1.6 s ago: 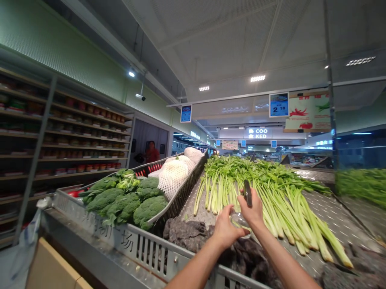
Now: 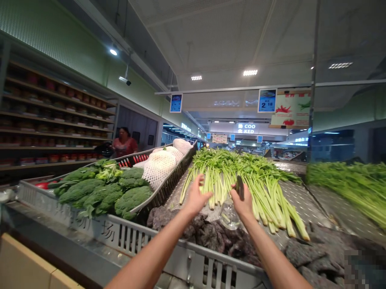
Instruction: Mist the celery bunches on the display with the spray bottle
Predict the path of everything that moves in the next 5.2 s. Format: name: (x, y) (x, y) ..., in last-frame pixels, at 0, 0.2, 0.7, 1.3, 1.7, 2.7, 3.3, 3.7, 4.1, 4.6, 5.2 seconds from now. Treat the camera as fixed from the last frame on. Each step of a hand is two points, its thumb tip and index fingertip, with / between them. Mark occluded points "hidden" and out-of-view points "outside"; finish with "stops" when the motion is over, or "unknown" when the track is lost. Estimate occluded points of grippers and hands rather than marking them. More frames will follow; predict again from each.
clear spray bottle with black nozzle: (230, 213) (232, 214) (221, 208) (225, 212) (225, 214) (229, 213) (239, 214) (239, 216) (246, 220) (248, 222) (268, 223)
left hand: (207, 190)/(199, 172) (238, 235)/(224, 202) (230, 226)/(218, 204) (232, 230)/(219, 204) (232, 234)/(222, 213) (233, 232)/(222, 204) (245, 233)/(233, 205) (246, 237)/(232, 208) (251, 240)/(238, 210) (254, 244)/(241, 213) (279, 243)/(260, 214)
right hand: (232, 190)/(234, 186) (234, 189)/(234, 186) (223, 185)/(224, 182) (225, 185)/(226, 184) (223, 193)/(224, 189) (231, 191)/(231, 187) (242, 193)/(243, 189) (242, 196)/(243, 191) (247, 197)/(248, 194) (249, 199)/(249, 195) (270, 196)/(269, 196)

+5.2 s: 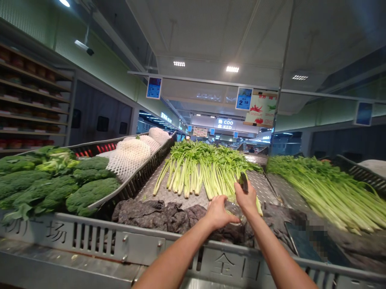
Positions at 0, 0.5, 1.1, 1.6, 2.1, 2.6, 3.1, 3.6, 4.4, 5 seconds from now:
clear spray bottle with black nozzle: (234, 207) (244, 212) (242, 208) (228, 199) (205, 193) (190, 200) (187, 203) (206, 193) (216, 204) (220, 209)
left hand: (241, 222)/(229, 200) (251, 228)/(237, 202) (249, 222)/(237, 199) (234, 214)/(224, 194) (212, 206)/(203, 188) (195, 209)/(188, 192) (192, 213)/(185, 197) (211, 205)/(204, 186) (219, 217)/(214, 196) (222, 219)/(217, 198)
right hand: (237, 184)/(237, 184) (248, 189)/(250, 188) (247, 187)/(248, 184) (232, 179)/(233, 178) (210, 172)/(210, 171) (191, 177)/(192, 175) (185, 181)/(185, 178) (207, 174)/(207, 171) (220, 189)/(221, 183) (224, 190)/(226, 186)

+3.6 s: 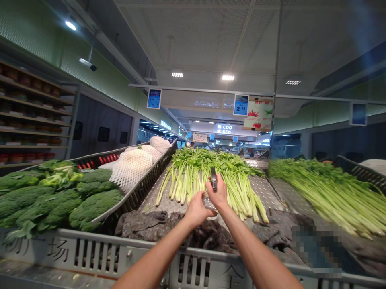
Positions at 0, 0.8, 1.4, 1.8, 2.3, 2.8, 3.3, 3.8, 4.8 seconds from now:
clear spray bottle with black nozzle: (209, 201) (220, 213) (224, 218) (224, 217) (223, 216) (223, 217) (223, 217) (228, 221) (223, 215)
left hand: (216, 215)/(207, 195) (225, 226)/(218, 205) (227, 229)/(221, 207) (228, 230)/(221, 208) (226, 229)/(223, 208) (226, 226)/(224, 206) (224, 226)/(224, 206) (230, 228)/(225, 213) (227, 223)/(222, 207)
right hand: (209, 182)/(210, 179) (224, 196)/(224, 191) (228, 198)/(229, 193) (227, 199)/(228, 193) (226, 200)/(228, 193) (226, 202)/(228, 192) (227, 202)/(229, 192) (282, 184)/(293, 161) (219, 202)/(222, 191)

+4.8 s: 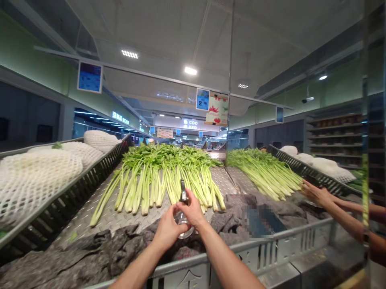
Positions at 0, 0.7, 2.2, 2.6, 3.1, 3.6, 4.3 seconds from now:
clear spray bottle with black nozzle: (182, 217) (193, 223) (189, 224) (188, 225) (188, 225) (188, 224) (199, 220)
left hand: (186, 225)/(182, 208) (192, 236)/(188, 217) (191, 240)/(189, 218) (192, 241)/(190, 215) (194, 241)/(189, 216) (193, 240)/(190, 216) (204, 235)/(197, 210)
right hand: (178, 204)/(182, 190) (200, 198)/(201, 193) (193, 204)/(193, 197) (192, 205)/(192, 197) (192, 204)/(193, 196) (192, 203)/(194, 196) (203, 199)/(204, 196)

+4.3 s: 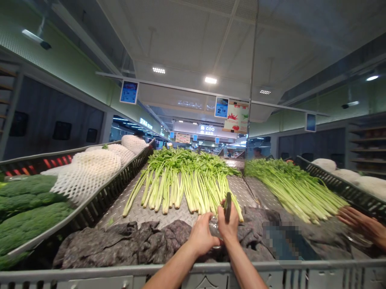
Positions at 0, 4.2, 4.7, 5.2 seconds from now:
clear spray bottle with black nozzle: (216, 226) (208, 213) (209, 214) (210, 216)
left hand: (221, 243)/(214, 216) (212, 214)/(205, 210) unknown
right hand: (221, 206)/(222, 202) (236, 214)/(234, 200) (236, 224)/(235, 210) (204, 208)/(215, 189)

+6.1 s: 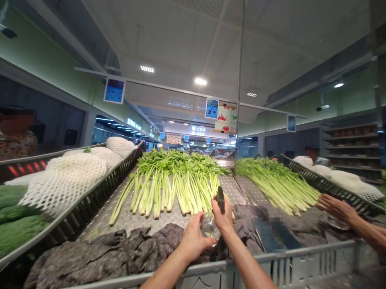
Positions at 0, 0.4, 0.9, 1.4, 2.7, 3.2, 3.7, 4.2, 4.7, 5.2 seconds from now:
clear spray bottle with black nozzle: (210, 226) (192, 212) (162, 214) (144, 231) (176, 213) (186, 219) (194, 217) (192, 217) (192, 219) (192, 220)
left hand: (212, 241)/(205, 216) (195, 228)/(189, 203) (166, 225)/(159, 205) (148, 241)/(145, 220) (183, 224)/(176, 205) (190, 231)/(186, 209) (198, 229)/(190, 207) (198, 230)/(189, 209) (198, 233)/(188, 213) (199, 233)/(189, 214)
right hand: (215, 201)/(213, 199) (195, 191)/(195, 186) (165, 189)/(164, 187) (142, 204)/(141, 204) (176, 196)/(177, 190) (186, 201)/(187, 194) (196, 196)/(196, 193) (194, 198)/(197, 192) stops

